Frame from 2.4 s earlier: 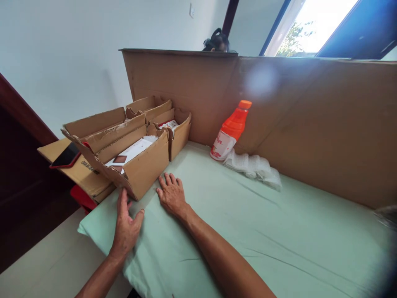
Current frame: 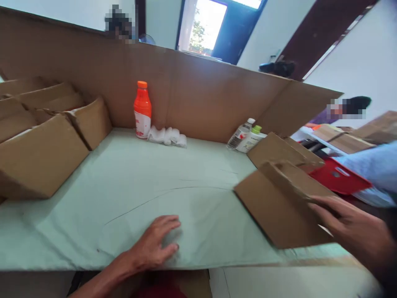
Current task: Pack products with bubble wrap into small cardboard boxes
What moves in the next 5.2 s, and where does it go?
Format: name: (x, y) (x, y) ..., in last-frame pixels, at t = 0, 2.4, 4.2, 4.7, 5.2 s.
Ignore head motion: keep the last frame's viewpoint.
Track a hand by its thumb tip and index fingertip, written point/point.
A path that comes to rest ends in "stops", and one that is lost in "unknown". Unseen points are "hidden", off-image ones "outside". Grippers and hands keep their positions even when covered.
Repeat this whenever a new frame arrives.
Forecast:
small cardboard box of purple-and-white packs: (285, 205) (148, 166) (165, 146) (155, 146) (155, 148)
long bubble wrap strip: hidden (215, 163) (215, 163) (215, 163) (208, 174)
left hand: (173, 248)/(179, 226) (136, 190)/(129, 183) unknown
right hand: (300, 200)/(298, 199) (224, 187)/(227, 183) (178, 181)/(178, 165) (172, 178)/(176, 161) (234, 180)/(236, 182)

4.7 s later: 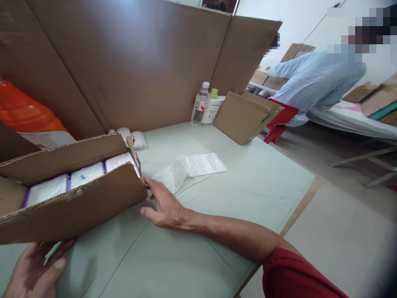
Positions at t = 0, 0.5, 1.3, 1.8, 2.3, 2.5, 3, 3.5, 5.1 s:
long bubble wrap strip: (186, 168) (185, 172) (190, 223) (171, 254) (145, 252) (147, 251) (156, 246) (52, 293) (91, 163)
left hand: (65, 246)/(49, 225) (137, 249)/(142, 234) (131, 279)/(147, 254) (146, 268)/(146, 240) (131, 249)/(125, 218) (123, 255)/(118, 228) (123, 255)/(121, 224) outside/(40, 293) unknown
right hand: (138, 215)/(135, 183) (214, 163)/(216, 162) (220, 191)/(216, 181) (201, 206)/(197, 180) (165, 229)/(159, 223) (171, 223)/(165, 219) (175, 221)/(170, 194) (148, 217)/(128, 213) (108, 149)/(110, 158)

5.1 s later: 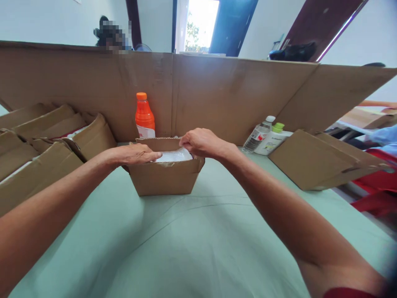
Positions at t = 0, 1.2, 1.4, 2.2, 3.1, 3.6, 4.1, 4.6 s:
small cardboard box of purple-and-white packs: (166, 170) (166, 188) (194, 188) (115, 148) (110, 145) stops
small cardboard box with white product carton: (319, 161) (319, 161) (319, 161) (319, 161) (319, 161) (319, 161) (321, 161) (303, 213)
long bubble wrap strip: (172, 156) (107, 134) stops
right hand: (186, 151)/(184, 156) (196, 196)/(200, 177) (215, 197)/(217, 180) (119, 180)/(131, 161) (113, 196)/(119, 187) (190, 235)/(188, 230) (332, 155)/(336, 164) (366, 241)/(352, 237)

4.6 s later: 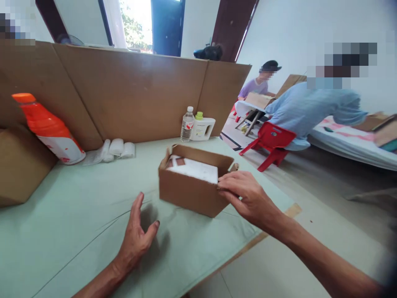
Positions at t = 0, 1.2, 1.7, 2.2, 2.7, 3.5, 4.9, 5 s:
small cardboard box with white product carton: (195, 180) (39, 209) (40, 204) (40, 200) (41, 196) (50, 187) stops
bubble wrap strip: hidden hidden (118, 144) (142, 175) (142, 175) (142, 175) (139, 223) (138, 222)
left hand: (153, 218)/(142, 195) (44, 246)/(41, 233) unknown
right hand: (222, 189)/(218, 188) (129, 195)/(126, 197) (125, 146)/(118, 141) (152, 198)/(154, 195) (108, 220)/(112, 189) (149, 195)/(151, 193) (138, 275)/(133, 262) (137, 278)/(132, 265)

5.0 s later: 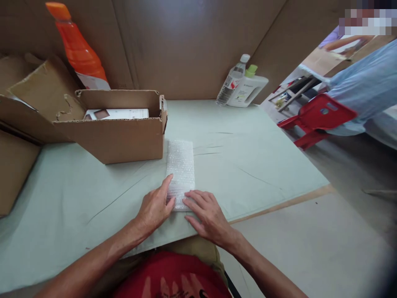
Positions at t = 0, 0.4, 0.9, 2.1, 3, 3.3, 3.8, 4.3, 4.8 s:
small cardboard box with white product carton: (118, 129) (118, 129) (118, 129) (118, 129) (118, 129) (122, 128) (126, 125) (127, 128) (116, 148)
bubble wrap strip: (181, 175) (178, 184) (179, 191) (167, 214) (180, 163) (152, 95) (157, 113) (3, 117) (3, 117)
left hand: (170, 197)/(170, 175) (169, 212)/(179, 196) (170, 216)/(177, 204) (164, 218)/(159, 193) outside/(82, 180) (88, 133)/(88, 108) (91, 132)/(90, 109) (93, 145)/(67, 124) (100, 196)/(81, 177)
right hand: (189, 213)/(184, 204) (192, 208)/(186, 202) (190, 211)/(184, 206) (180, 217)/(176, 205) (197, 161)/(195, 157) (159, 86)/(158, 88) (154, 111)/(152, 113) (167, 130)/(168, 118) (147, 145)/(148, 137)

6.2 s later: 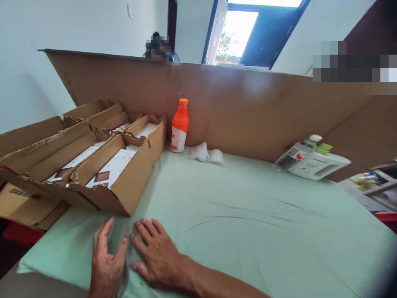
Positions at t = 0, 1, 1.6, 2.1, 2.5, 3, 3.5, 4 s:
long bubble wrap strip: (147, 130) (147, 130) (147, 130) (147, 130) (147, 131) (179, 109) (202, 149) (186, 153)
bubble wrap strip: (132, 148) (132, 148) (129, 144) (189, 169) stops
left hand: (125, 234)/(115, 218) (173, 200)/(175, 199) (173, 200)/(175, 199) stops
right hand: (130, 271)/(130, 235) (130, 145)/(128, 147) (133, 134)/(134, 138) (198, 134)/(199, 141) (147, 131)/(151, 128) (191, 111)/(191, 113) (221, 149)/(217, 151) (196, 170)/(204, 156)

